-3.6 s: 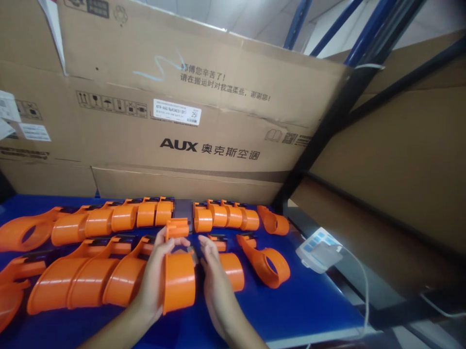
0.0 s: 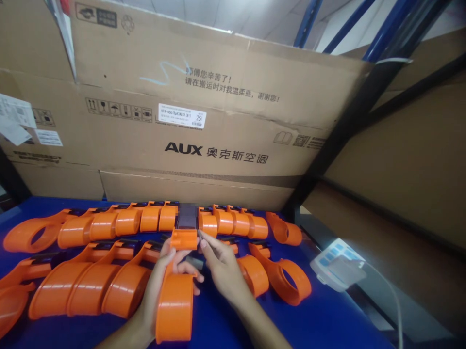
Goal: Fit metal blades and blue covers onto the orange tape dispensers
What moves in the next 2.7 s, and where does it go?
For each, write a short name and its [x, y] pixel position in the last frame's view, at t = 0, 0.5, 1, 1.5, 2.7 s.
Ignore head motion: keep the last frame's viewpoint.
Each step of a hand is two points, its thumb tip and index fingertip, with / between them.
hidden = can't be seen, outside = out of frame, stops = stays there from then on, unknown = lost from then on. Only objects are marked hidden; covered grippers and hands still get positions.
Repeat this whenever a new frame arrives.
orange tape dispenser: [176, 293] [180, 295] [178, 295] [177, 293] [190, 299]
small metal blade: [199, 236] [215, 232] [211, 233] [210, 232] [195, 234]
left hand: [180, 243]/[192, 240] [186, 244]/[186, 245] [185, 244]/[192, 250] [182, 245]/[190, 251] [191, 248]/[190, 239]
right hand: [202, 238]/[195, 236] [215, 232]/[219, 227] [211, 235]/[215, 228] [211, 234]/[212, 228] [200, 244]/[199, 226]

